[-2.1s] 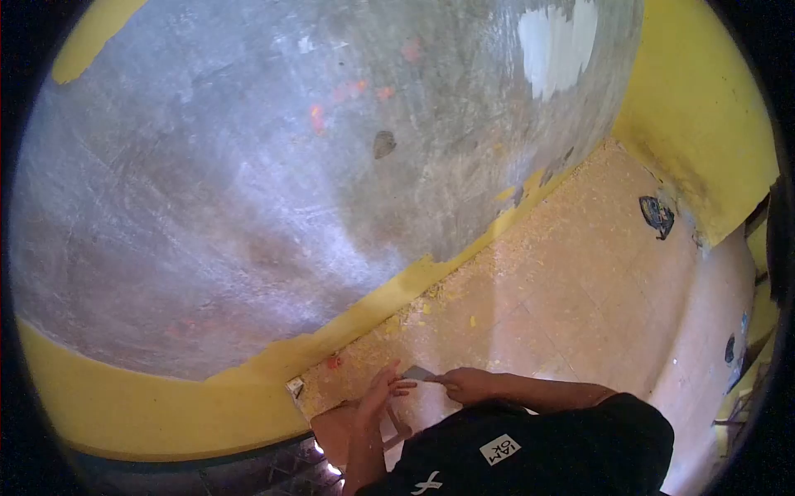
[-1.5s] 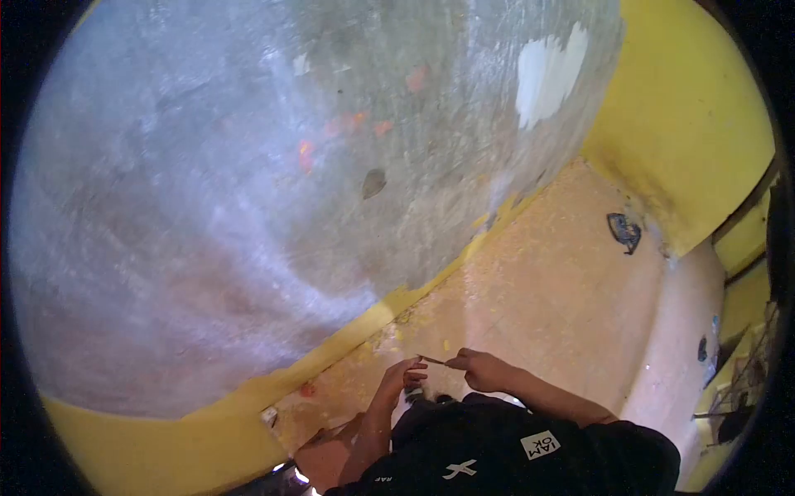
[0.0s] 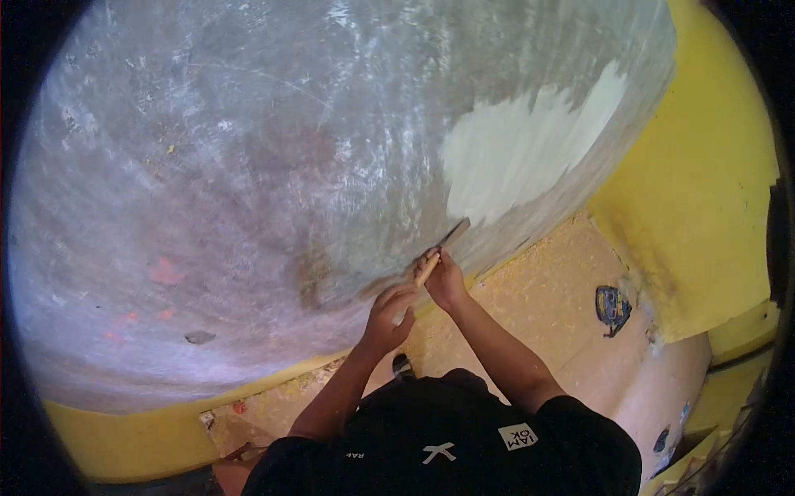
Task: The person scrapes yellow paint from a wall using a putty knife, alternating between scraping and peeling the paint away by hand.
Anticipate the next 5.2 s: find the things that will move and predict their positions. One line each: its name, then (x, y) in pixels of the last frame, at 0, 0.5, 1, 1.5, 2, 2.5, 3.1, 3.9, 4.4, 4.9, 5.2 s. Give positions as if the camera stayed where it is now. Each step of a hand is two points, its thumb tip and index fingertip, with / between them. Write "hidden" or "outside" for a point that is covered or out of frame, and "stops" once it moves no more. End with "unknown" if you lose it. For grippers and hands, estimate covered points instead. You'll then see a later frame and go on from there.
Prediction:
putty knife with wooden handle: (441, 246) (430, 263) (427, 253) (423, 265) (476, 313) (477, 301) (411, 291) (392, 302) stops
left hand: (411, 310)/(417, 294) (385, 318)/(388, 315) (401, 328)/(407, 324) (411, 336)/(416, 331) (414, 332)/(413, 326) (446, 323)/(438, 312) (423, 304)/(402, 292) (408, 315)/(384, 287) (404, 308)/(393, 289) (397, 297)/(401, 293) (397, 295)/(399, 295)
right hand: (443, 245)/(431, 254) (430, 266)/(423, 281) (428, 257)/(426, 272) (425, 271)/(427, 287) (475, 318)/(482, 323) (487, 309)/(481, 299) (425, 301)/(421, 285) (405, 318)/(394, 299) (397, 317)/(395, 304) (407, 312)/(399, 294) (400, 306)/(395, 298)

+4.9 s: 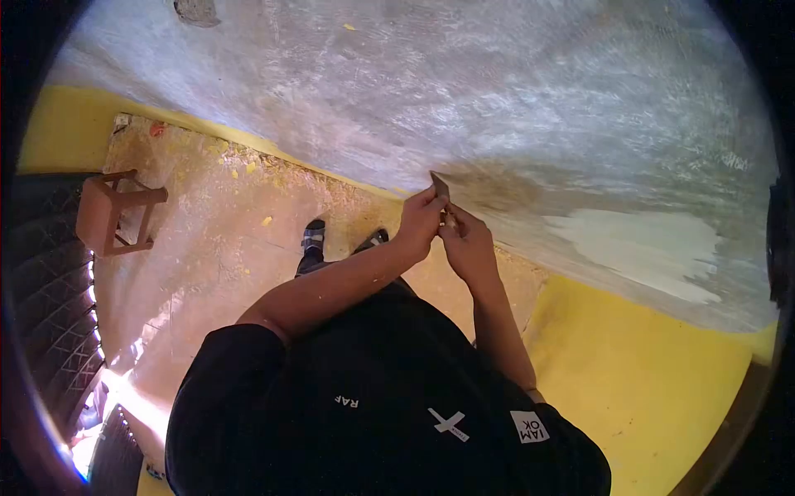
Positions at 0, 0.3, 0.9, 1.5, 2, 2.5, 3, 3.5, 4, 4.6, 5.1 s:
putty knife with wooden handle: (442, 198) (432, 189) (446, 193) (443, 222) (459, 244) (450, 244) (462, 241) (458, 240) (456, 244) (458, 206) (458, 198)
left hand: (445, 197)/(452, 197) (439, 190)/(442, 193) (448, 191)/(451, 201) (442, 215)/(447, 211) (462, 249)/(459, 222) (438, 227)/(437, 221) (442, 223)/(442, 224) (410, 230)/(407, 226) (415, 230)/(405, 222) (462, 223)/(449, 197) (465, 202)/(446, 218)
right hand: (445, 224)/(452, 197) (439, 208)/(437, 193) (446, 222)/(451, 198) (444, 248)/(446, 222) (448, 269)/(455, 237) (477, 265)/(467, 254) (480, 258)/(473, 249) (491, 256)/(483, 247) (479, 263)/(475, 250) (460, 224)/(461, 225) (459, 227)/(453, 244)

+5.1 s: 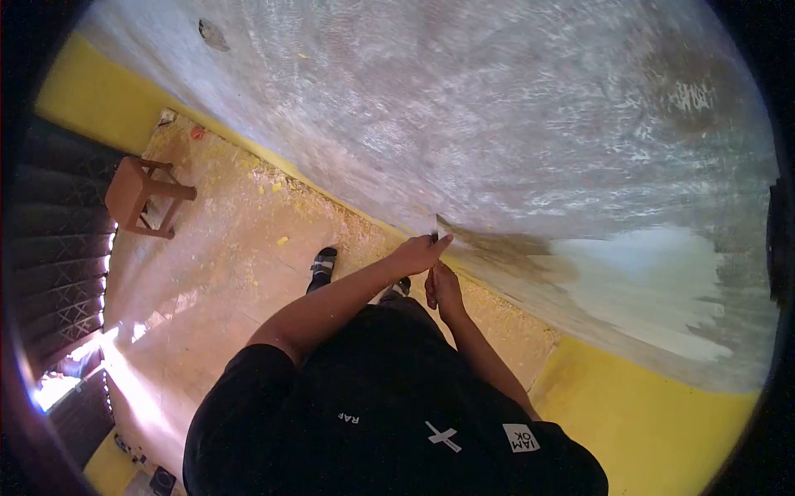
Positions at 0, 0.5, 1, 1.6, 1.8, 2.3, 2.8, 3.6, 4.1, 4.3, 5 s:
putty knife with wooden handle: (441, 232) (431, 226) (399, 202) (441, 246) (433, 234) (430, 240) (510, 295) (516, 264) (514, 295) (526, 253) (503, 283)
left hand: (446, 236)/(429, 251) (438, 247)/(429, 246) (411, 226)/(403, 207) (442, 264)/(436, 225) (439, 256)/(422, 217) (413, 225)/(406, 211) (452, 262)/(452, 250) (382, 217)/(395, 228) (396, 224)/(405, 239) (396, 229)/(404, 243) (389, 235)/(400, 250)
right hand: (437, 260)/(430, 277) (430, 261)/(427, 268) (415, 222)/(415, 240) (442, 263)/(436, 274) (440, 248)/(433, 259) (437, 260)/(446, 247) (497, 360)/(487, 356) (482, 328)/(491, 325) (472, 370)/(481, 363) (471, 298)/(482, 295) (467, 370)/(479, 360)

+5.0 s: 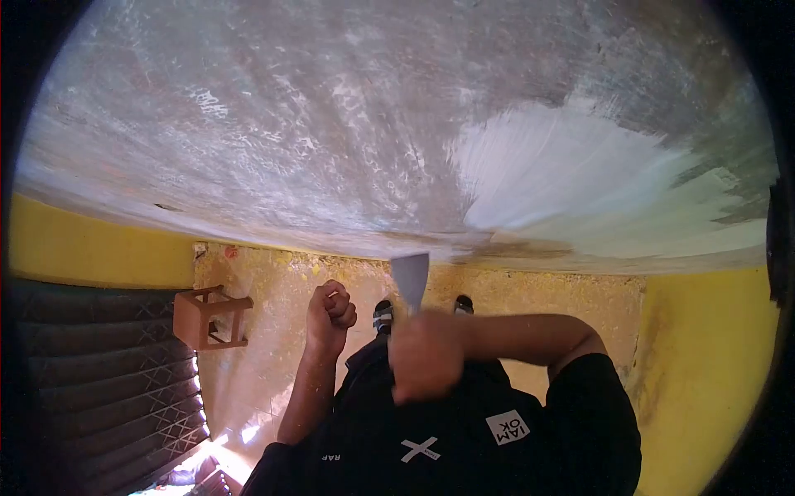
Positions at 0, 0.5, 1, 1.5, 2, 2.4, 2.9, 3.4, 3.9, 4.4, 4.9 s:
putty knife with wooden handle: (411, 291) (451, 247) (446, 300) (447, 275) (448, 256) (438, 261) (422, 275) (406, 257) (421, 252) (377, 276) (389, 258)
left hand: (331, 287)/(341, 295) (359, 286)/(370, 295) (423, 286)/(419, 282) (428, 284)/(413, 259) (443, 301)/(426, 251) (426, 300)/(417, 251) (407, 302)/(404, 262) (390, 290)/(388, 254) (396, 287)/(401, 249) (367, 265)/(376, 271) (377, 262)/(392, 287)
right hand: (396, 382)/(412, 371) (403, 290)/(433, 287) (485, 306)/(506, 307) (453, 285)/(453, 300) (446, 260)/(445, 261) (436, 263)/(428, 274) (435, 265)/(423, 272) (419, 248)/(400, 264) (437, 248)/(411, 256) (383, 261)/(378, 273) (390, 253)/(390, 255)

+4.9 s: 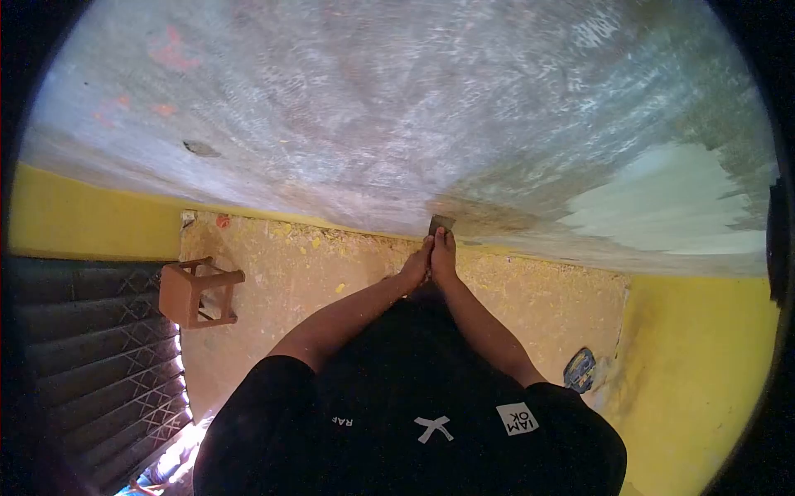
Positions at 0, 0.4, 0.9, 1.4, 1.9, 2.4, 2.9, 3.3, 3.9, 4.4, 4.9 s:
putty knife with wooden handle: (439, 231) (433, 228) (434, 230) (419, 223) (430, 219) (424, 219) (419, 225) (442, 223) (439, 238) (441, 232) (441, 230)
left hand: (429, 234)/(437, 261) (428, 230)/(417, 247) (429, 233)/(419, 254) (410, 230)/(399, 233) (416, 232)/(418, 218) (417, 232)/(420, 228) (409, 236)/(410, 232) (438, 232)/(436, 233) (438, 235)/(444, 239) (439, 227)/(443, 238) (441, 224)/(446, 236)
right hand: (442, 226)/(438, 228) (438, 219)/(426, 226) (443, 223)/(432, 230) (426, 219)/(416, 219) (425, 219)/(414, 224) (425, 217)/(412, 230) (418, 220)/(407, 233) (440, 220)/(429, 234) (442, 231)/(439, 237) (444, 227)/(440, 232) (442, 233)/(437, 244)

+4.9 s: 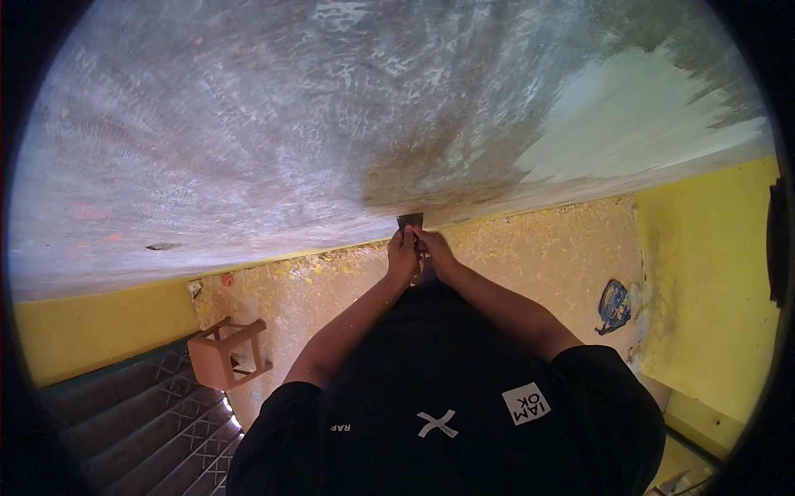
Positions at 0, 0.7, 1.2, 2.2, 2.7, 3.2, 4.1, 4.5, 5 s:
left hand: (409, 223)/(418, 233) (412, 220)/(416, 232) (418, 216)/(421, 226) (412, 222)/(414, 230) (419, 223)/(419, 231) (410, 226)/(410, 233) (405, 237)/(402, 242) (411, 225)/(405, 231) (425, 229)/(415, 234)
right hand: (416, 230)/(416, 241) (400, 278)/(396, 272) (395, 265)/(389, 254) (392, 261)/(387, 268) (398, 263)/(392, 266) (394, 276)/(386, 278) (387, 282)/(381, 290) (390, 277)/(385, 277) (387, 269)/(383, 270)

